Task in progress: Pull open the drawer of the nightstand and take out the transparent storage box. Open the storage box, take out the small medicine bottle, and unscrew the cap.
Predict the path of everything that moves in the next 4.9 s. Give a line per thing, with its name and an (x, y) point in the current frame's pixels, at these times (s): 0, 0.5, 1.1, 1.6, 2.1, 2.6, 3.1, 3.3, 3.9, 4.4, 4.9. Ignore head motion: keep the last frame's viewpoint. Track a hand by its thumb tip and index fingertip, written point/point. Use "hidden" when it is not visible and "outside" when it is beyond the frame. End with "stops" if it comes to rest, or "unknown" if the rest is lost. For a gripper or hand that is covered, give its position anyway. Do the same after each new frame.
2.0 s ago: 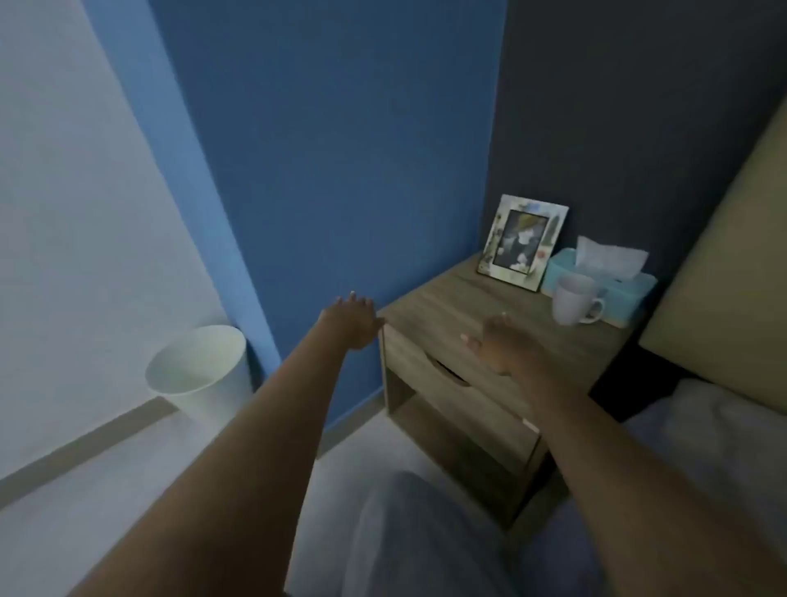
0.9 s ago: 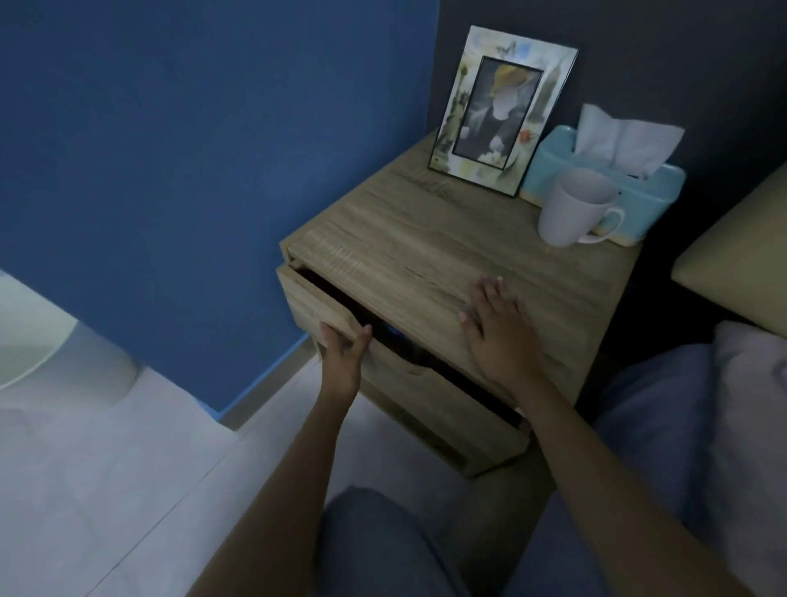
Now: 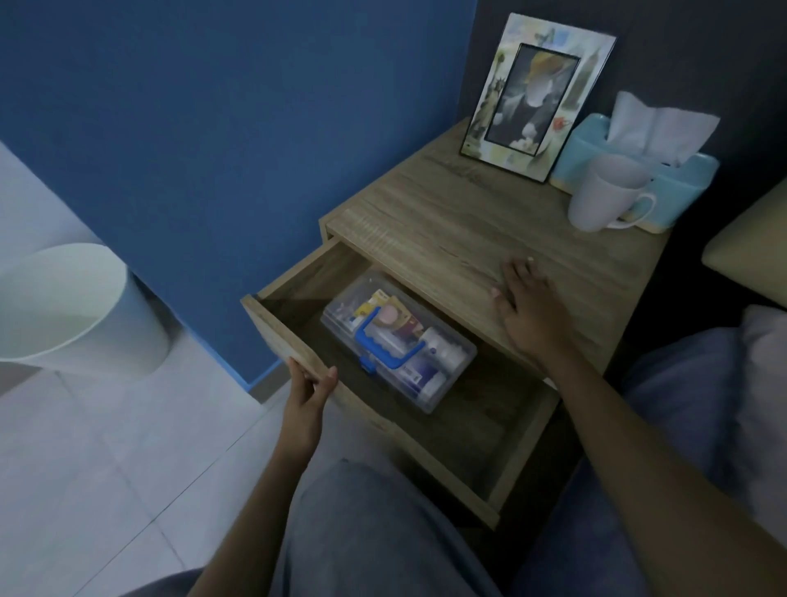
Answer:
wooden nightstand drawer: (375, 406) (373, 406) (449, 255) stops
transparent storage box with blue handle: (397, 341) (397, 341) (401, 345) (388, 333) (433, 215) (469, 203) (473, 199) (472, 201) (471, 200) (481, 190) (476, 192)
left hand: (335, 368)/(303, 343) (330, 370)/(291, 348) (358, 274)/(346, 295) (345, 256)/(332, 291) (356, 155)/(348, 193) (415, 160)/(401, 194) (465, 207)/(470, 242) (484, 194)/(496, 240) (471, 243)/(481, 257) (412, 173)/(408, 165) (398, 182)/(390, 169)
right hand: (496, 286)/(507, 259) (499, 285)/(515, 260) (441, 354)/(455, 366) (433, 348)/(431, 357) (502, 191)/(485, 213) (528, 179)/(516, 196) (532, 176)/(521, 185) (531, 176)/(521, 184) (532, 172)/(522, 176) (582, 198)/(535, 204) (584, 96)/(552, 110)

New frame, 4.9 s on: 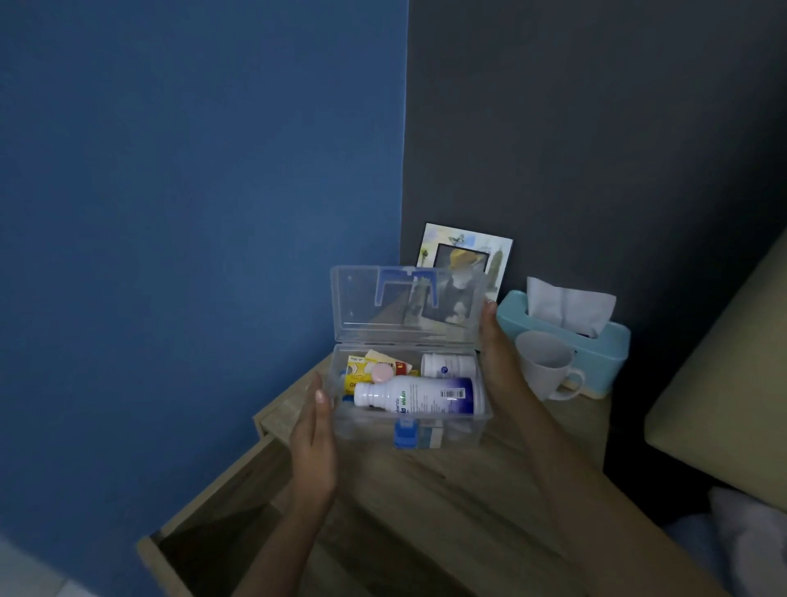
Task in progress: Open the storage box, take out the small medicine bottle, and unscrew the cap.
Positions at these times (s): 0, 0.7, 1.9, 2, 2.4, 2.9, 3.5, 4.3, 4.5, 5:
small clear medicine bottle: hidden (382, 377) (484, 508) (486, 514) (494, 518) (489, 515) (483, 517) (497, 516) (502, 520) (509, 520)
pink bottle cap: (381, 372) (381, 372) (478, 499) (481, 505) (489, 512) (481, 508) (473, 514) stops
left hand: (322, 391)/(319, 371) (364, 359)/(351, 352) (478, 502)/(490, 484) (477, 503)/(496, 507) (490, 511)/(502, 500) (482, 508)/(485, 484) (468, 497)/(481, 516) (477, 506)/(493, 509) (475, 507)/(493, 511) (481, 536)/(468, 490)
right hand: (488, 300)/(468, 302) (479, 358)/(460, 367) (484, 503)/(481, 472) (487, 511)/(485, 477) (500, 511)/(481, 489) (494, 509)/(480, 485) (490, 511)/(475, 487) (498, 522)/(500, 503) stops

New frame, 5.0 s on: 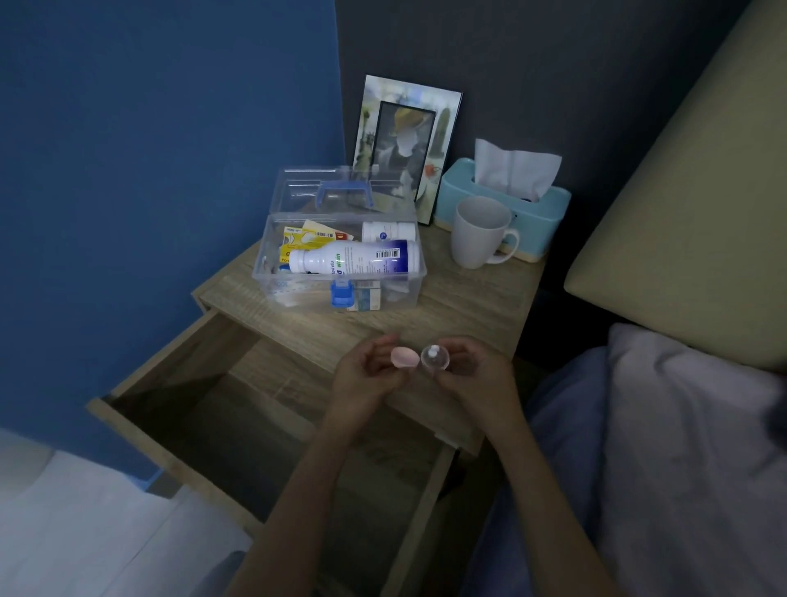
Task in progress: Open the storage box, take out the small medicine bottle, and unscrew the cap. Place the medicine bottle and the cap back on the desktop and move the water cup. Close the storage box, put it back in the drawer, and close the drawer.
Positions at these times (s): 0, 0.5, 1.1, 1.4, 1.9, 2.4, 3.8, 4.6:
white mug: (480, 231) (480, 231) (480, 231) (480, 231) (479, 234) (488, 288) (476, 299) (476, 299)
left hand: (410, 372)/(402, 338) (408, 369)/(405, 335) (386, 350)/(377, 315) (384, 353)/(376, 321) (384, 354)/(376, 319) (382, 354)/(376, 319) (302, 257)/(308, 246) (213, 206)/(241, 225)
right hand: (427, 363)/(433, 345) (431, 365)/(436, 337) (473, 310)/(473, 289) (511, 232)/(508, 232) (511, 236)/(496, 246) (534, 297)/(521, 309) (435, 154)/(419, 171) (449, 148)/(429, 163)

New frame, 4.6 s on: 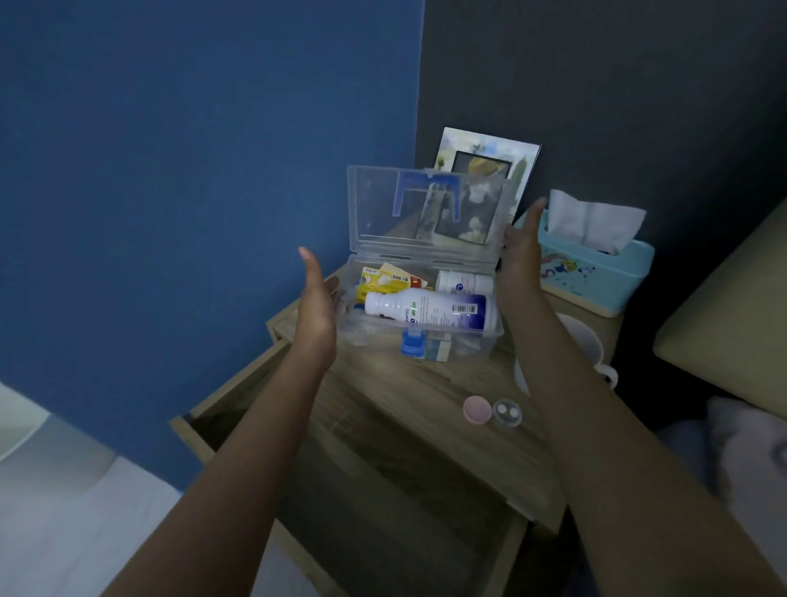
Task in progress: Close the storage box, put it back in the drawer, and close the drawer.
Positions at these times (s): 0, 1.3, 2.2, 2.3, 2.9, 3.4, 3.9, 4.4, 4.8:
transparent storage box with blue handle: (421, 295) (415, 304) (416, 303) (417, 303) (418, 299) (407, 310) (332, 410) (307, 449) (331, 445)
left hand: (305, 248)/(321, 263) (391, 340)/(398, 356) (415, 312)/(414, 346) (412, 312)/(415, 345) (363, 236)/(338, 240) (355, 258)/(351, 282) (276, 325)/(280, 334) (268, 378)/(269, 386) (298, 383)/(293, 393)
right hand: (535, 202)/(507, 213) (481, 285)/(480, 288) (484, 286)/(483, 282) (484, 287)/(483, 285) (484, 257)/(503, 266) (477, 270)/(477, 296) (427, 391)/(420, 407) (366, 458)/(392, 458) (378, 457)/(398, 460)

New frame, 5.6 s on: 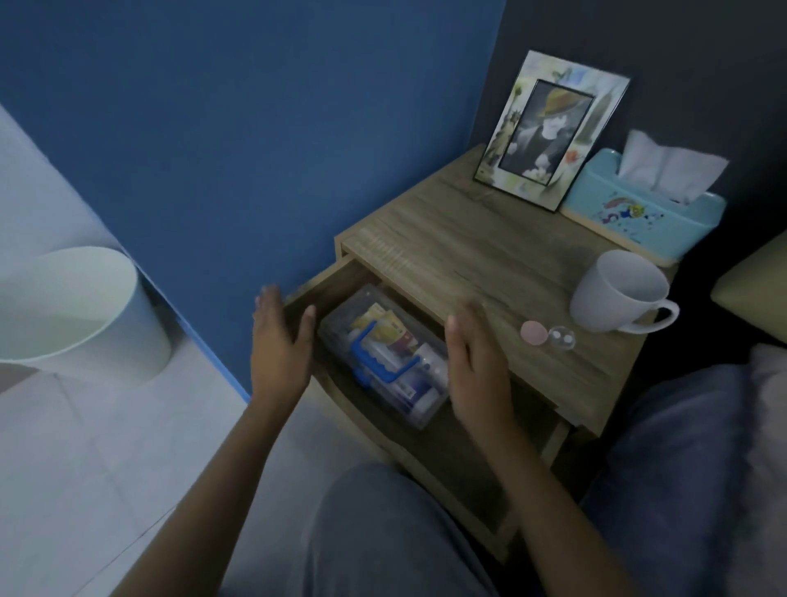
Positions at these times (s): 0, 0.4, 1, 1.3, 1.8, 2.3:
wooden nightstand drawer: (387, 431) (390, 422) (416, 362) (421, 334) (425, 331) (421, 337)
left hand: (308, 308)/(275, 288) (304, 320)/(276, 310) (344, 288)/(331, 280) (362, 269)/(353, 267) (372, 267)/(364, 264) (278, 311)/(255, 284)
right hand: (452, 320)/(449, 305) (434, 296)/(458, 277) (444, 298)/(454, 282) (447, 290)/(457, 278) (445, 293)/(456, 281) (416, 281)/(446, 265)

